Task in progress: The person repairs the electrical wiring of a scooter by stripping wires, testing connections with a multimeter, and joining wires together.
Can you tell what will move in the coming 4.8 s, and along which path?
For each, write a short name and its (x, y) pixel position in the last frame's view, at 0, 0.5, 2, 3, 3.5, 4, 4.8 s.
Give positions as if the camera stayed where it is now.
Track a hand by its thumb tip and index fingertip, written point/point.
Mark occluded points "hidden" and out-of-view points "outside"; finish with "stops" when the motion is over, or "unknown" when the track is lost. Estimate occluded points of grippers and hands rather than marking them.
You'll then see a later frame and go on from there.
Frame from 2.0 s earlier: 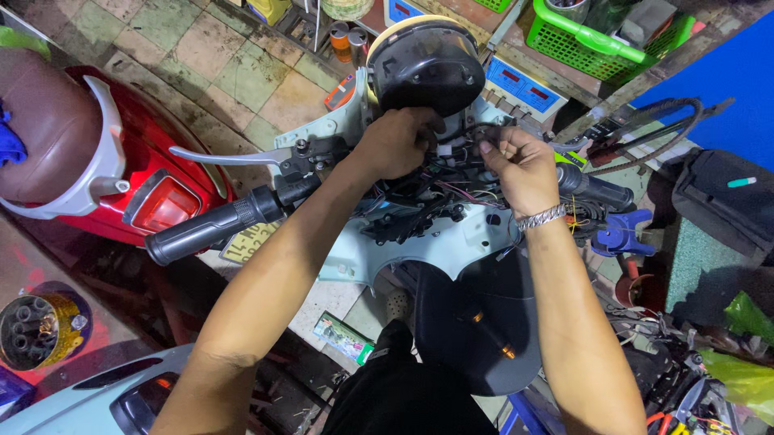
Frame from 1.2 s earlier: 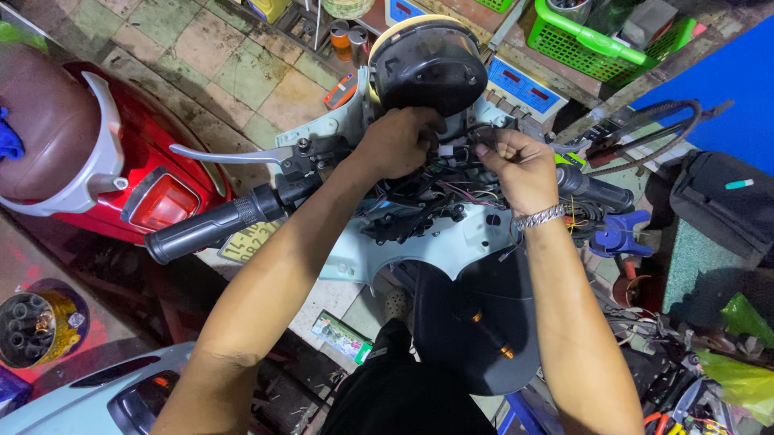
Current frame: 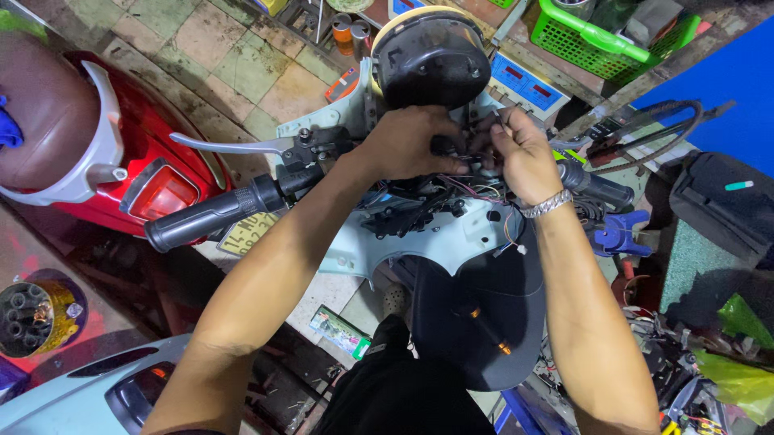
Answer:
black cable with colored wires and small white plug: (493, 126) (480, 133) (475, 140) (477, 141) (485, 134) stops
white wiring harness connector: (461, 155) (458, 143) (450, 143) stops
left hand: (459, 167)/(455, 145) (450, 157)/(450, 144) (442, 149)/(448, 137) (443, 151)/(447, 138) (438, 146)/(448, 127) (432, 140)/(446, 127) (435, 139)/(445, 128)
right hand: (493, 126)/(484, 129) (477, 142)/(476, 135) (464, 145)/(473, 138) (470, 151)/(475, 139) (476, 142)/(479, 137) stops

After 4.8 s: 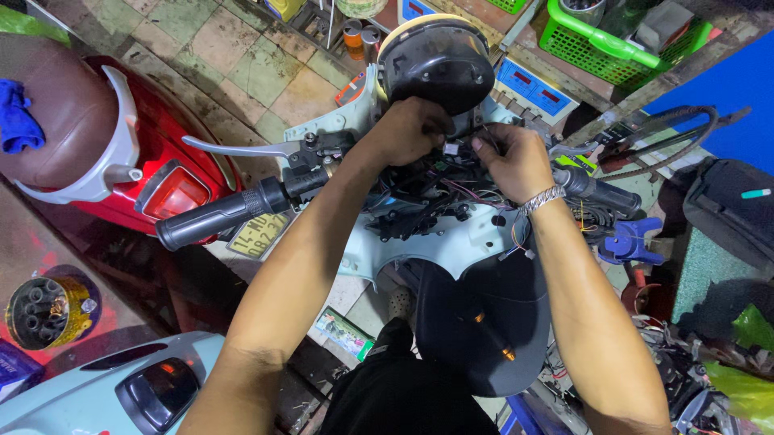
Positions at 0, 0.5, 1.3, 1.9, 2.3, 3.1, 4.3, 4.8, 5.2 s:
black cable with colored wires and small white plug: (485, 138) (486, 135) (487, 152) (485, 156) (484, 155) (480, 148) (485, 139) stops
left hand: (437, 142)/(447, 131) (442, 144)/(446, 132) (433, 159)/(443, 141) (435, 159)/(444, 143) (438, 159)/(447, 141) (446, 155)/(446, 138) (428, 140)/(441, 129) (420, 150)/(432, 145) (424, 152)/(433, 144)
right hand: (476, 145)/(478, 137) (477, 144)/(481, 134) (474, 158)/(483, 148) (468, 160)/(477, 149) (467, 158)/(475, 146) (466, 149)/(472, 141) (476, 151)/(478, 134) stops

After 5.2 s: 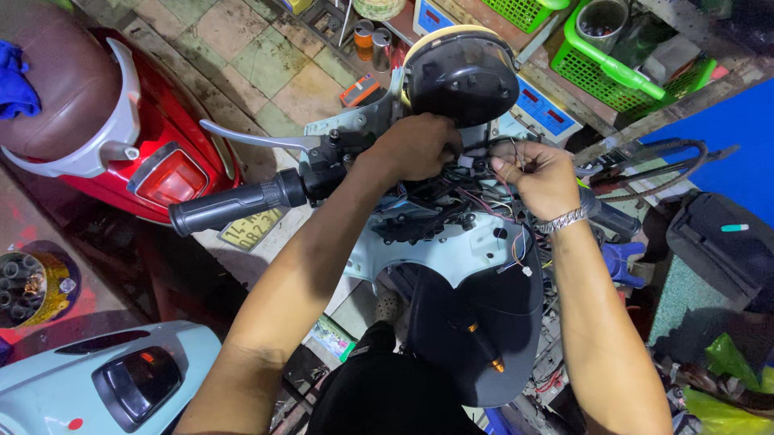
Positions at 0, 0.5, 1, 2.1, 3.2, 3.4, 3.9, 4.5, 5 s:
black cable with colored wires and small white plug: (504, 151) (508, 155) (504, 162) (501, 162) (502, 161) (505, 161) (520, 184) (519, 187) (509, 191)
left hand: (444, 162)/(453, 154) (456, 168)/(454, 155) (457, 168)/(455, 151) (461, 165)/(458, 156) (459, 161)/(463, 152) (461, 163)/(464, 153) (453, 166)/(462, 153) (448, 158)/(463, 144) (447, 169)/(464, 149)
right hand: (495, 163)/(496, 152) (498, 167)/(496, 153) (492, 178)/(489, 164) (485, 174)/(481, 159) (485, 168)/(487, 151) (486, 168)/(488, 152) (505, 180)/(509, 161) (509, 177)/(511, 171) (513, 179)/(507, 172)

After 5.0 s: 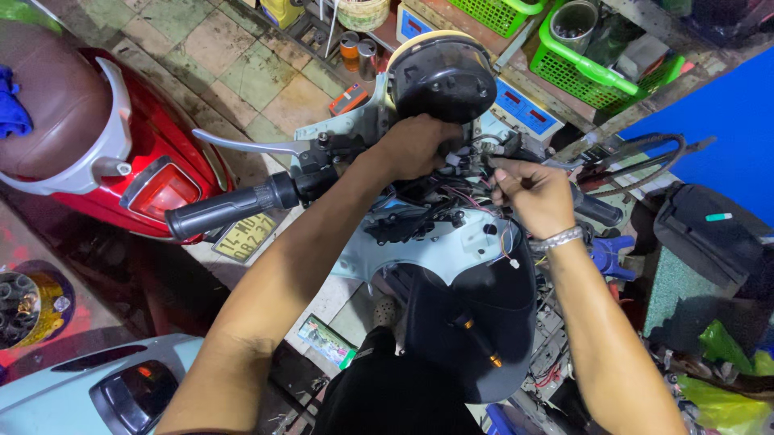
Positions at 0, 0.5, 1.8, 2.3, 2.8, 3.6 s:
black cable with colored wires and small white plug: (497, 185) (496, 185) (494, 176) (478, 174) (473, 169) (482, 180)
right hand: (500, 173)/(495, 166) (501, 174)/(494, 167) (485, 176)/(484, 170) (473, 174)/(471, 168) (479, 175)/(471, 160) (480, 188)/(483, 171)

